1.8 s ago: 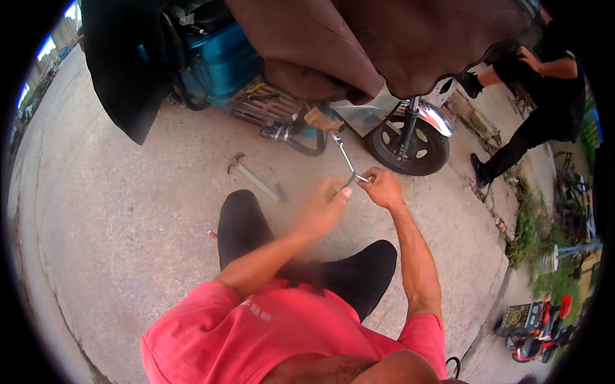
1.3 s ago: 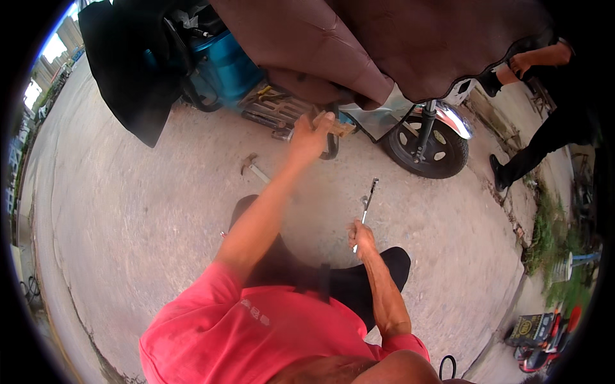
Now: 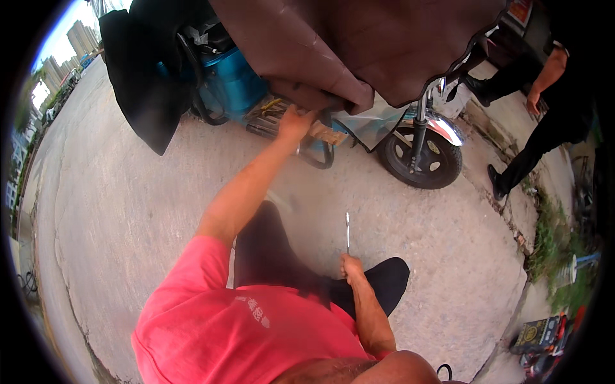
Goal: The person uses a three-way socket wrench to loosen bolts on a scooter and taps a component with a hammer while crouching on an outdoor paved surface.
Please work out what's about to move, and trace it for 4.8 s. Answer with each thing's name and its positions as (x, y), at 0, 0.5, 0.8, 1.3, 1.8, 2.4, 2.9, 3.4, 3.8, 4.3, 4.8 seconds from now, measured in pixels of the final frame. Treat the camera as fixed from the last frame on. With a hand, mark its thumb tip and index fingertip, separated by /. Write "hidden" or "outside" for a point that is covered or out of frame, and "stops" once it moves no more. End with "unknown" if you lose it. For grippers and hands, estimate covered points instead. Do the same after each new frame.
chrome three-way socket wrench: (348, 246) (349, 246) (348, 248) (343, 246) (346, 239) (359, 251) (369, 264) (357, 271) (353, 265) (341, 248) (345, 249)
claw hammer with pale handle: (257, 180) (257, 180) (257, 180) (257, 180) (257, 180) (257, 180) (257, 180) (271, 188) (263, 180) (254, 161) (243, 143)
left hand: (311, 110)/(303, 104) (314, 96)/(311, 93) (318, 119)/(322, 122) (318, 116)/(319, 112) (318, 125)/(309, 114) (319, 121)/(324, 125) (301, 128)/(310, 134) (291, 200)/(286, 205) (274, 187)/(274, 189) (265, 172)/(272, 178) (279, 170)/(285, 177)
right hand: (342, 253)/(342, 260) (343, 253)/(343, 261) (342, 254)/(342, 261) (339, 252)/(338, 262) (341, 252)/(339, 254) (359, 242)/(352, 242) (369, 252)/(363, 248) (357, 263)/(351, 262) (351, 258)/(346, 257) (339, 240)/(339, 245) (342, 241)/(339, 243)

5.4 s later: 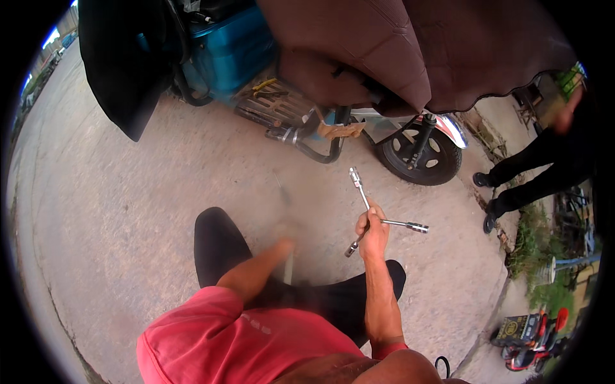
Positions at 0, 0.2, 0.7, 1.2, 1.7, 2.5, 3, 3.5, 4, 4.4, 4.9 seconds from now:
chrome three-way socket wrench: (372, 218) (377, 195) (380, 184) (373, 177) (368, 174) (373, 183) (368, 181) (372, 185) (373, 183) (369, 184) (375, 187)
claw hammer with pale handle: (289, 257) (297, 269) stops
left hand: (298, 238)/(297, 244) (300, 230)/(295, 224) (341, 212)/(343, 214) (336, 184)/(338, 181) (364, 196)/(370, 199) (362, 182)/(366, 205) (365, 185)/(366, 210) (365, 190)/(363, 218) (362, 201)/(360, 221) (378, 209)/(372, 204) (452, 188)/(440, 178)
right hand: (372, 209)/(363, 204) (375, 187)/(370, 177) (374, 177)/(372, 166) (369, 182)/(370, 163) (365, 164)/(362, 158) (399, 176)/(393, 177) (395, 190)/(401, 187) (402, 192)/(411, 187) (399, 190)/(405, 185) (380, 195)/(385, 197) (357, 203)/(352, 194)

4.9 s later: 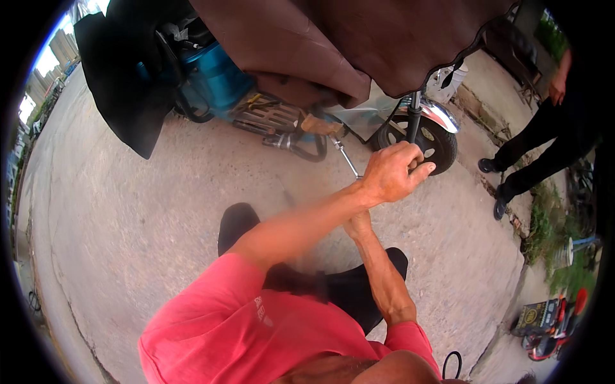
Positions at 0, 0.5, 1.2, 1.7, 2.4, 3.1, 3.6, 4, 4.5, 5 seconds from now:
left hand: (429, 169)/(418, 161) (355, 142)/(347, 140) (311, 109)/(320, 116) (308, 116)/(321, 123) (310, 115)/(320, 119) (307, 114)/(319, 123) (309, 115)/(322, 124) (316, 118)/(322, 115) (320, 118)/(317, 119) (312, 130)/(316, 120)
right hand: (348, 197)/(344, 189) (353, 181)/(331, 184) (350, 159)/(339, 160) (349, 156)/(340, 158) (352, 158)/(338, 153) (352, 165)/(354, 154) (358, 165)/(357, 150) (351, 172)/(354, 148) (355, 160)/(349, 164) (343, 163)/(340, 156)

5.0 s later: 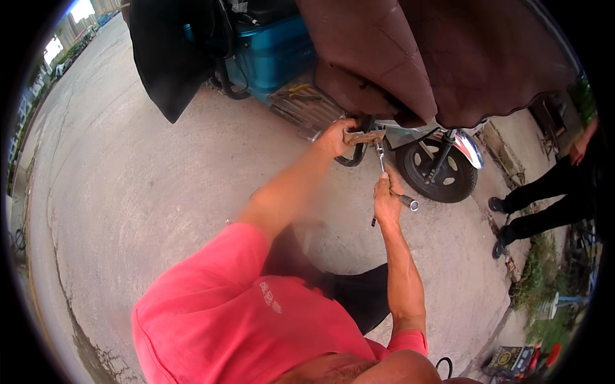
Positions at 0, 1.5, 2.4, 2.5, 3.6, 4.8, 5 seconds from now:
chrome three-way socket wrench: (386, 186) (386, 187) (392, 190) (392, 190) (388, 190) (374, 200) (370, 195)
rusty metal pedal bracket: (364, 137) (361, 132) (372, 139) (372, 138) (371, 138) (379, 142) (374, 138)
left hand: (358, 136)/(364, 128) (353, 131)/(359, 126) (367, 122)/(379, 131) (369, 122)/(380, 130) (364, 119)/(376, 132) (366, 121)/(373, 124) (367, 123)/(379, 130)
right hand: (383, 176)/(381, 169) (380, 178)/(382, 166) (385, 181)/(383, 175) (386, 181)/(384, 175) (384, 179)/(377, 175) (366, 188)/(374, 179) (368, 187)/(376, 179)

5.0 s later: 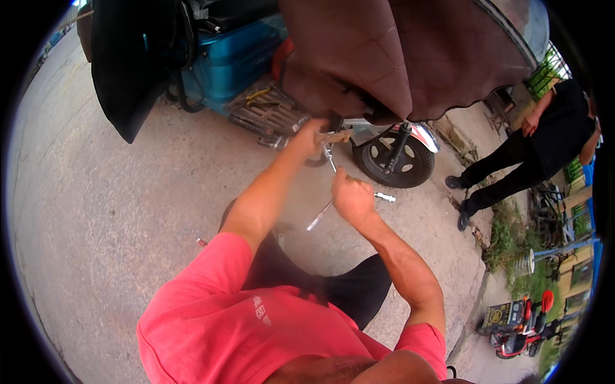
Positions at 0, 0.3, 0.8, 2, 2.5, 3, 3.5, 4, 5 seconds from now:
chrome three-way socket wrench: (343, 190) (348, 191) (351, 205) (341, 192) (369, 189) (366, 186) (368, 183) (358, 184) (350, 189)
right hand: (341, 183)/(346, 174) (347, 174)/(332, 171) (352, 189)/(338, 186) (342, 176)/(328, 168) (362, 184)/(365, 178) (360, 178)/(365, 171) (361, 179)/(366, 164) (352, 175)/(352, 171) (342, 182)/(345, 168)

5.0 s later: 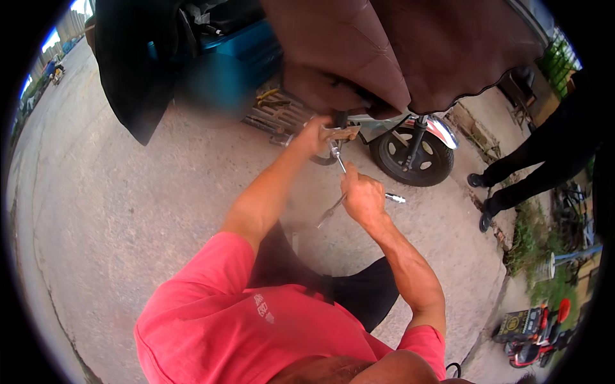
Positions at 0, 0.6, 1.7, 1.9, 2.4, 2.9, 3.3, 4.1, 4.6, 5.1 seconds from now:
chrome three-way socket wrench: (352, 187) (338, 191) (349, 187) (347, 190) (341, 186) (342, 185) (347, 192) (369, 183) stops
right hand: (344, 180)/(347, 165) (341, 172)/(328, 164) (342, 180)/(346, 164) (343, 183)/(344, 163) (343, 181)/(342, 159) (332, 179)/(335, 164) (344, 176)/(333, 172) (367, 178)/(366, 159) (364, 179)/(362, 155) (358, 174)/(364, 161)

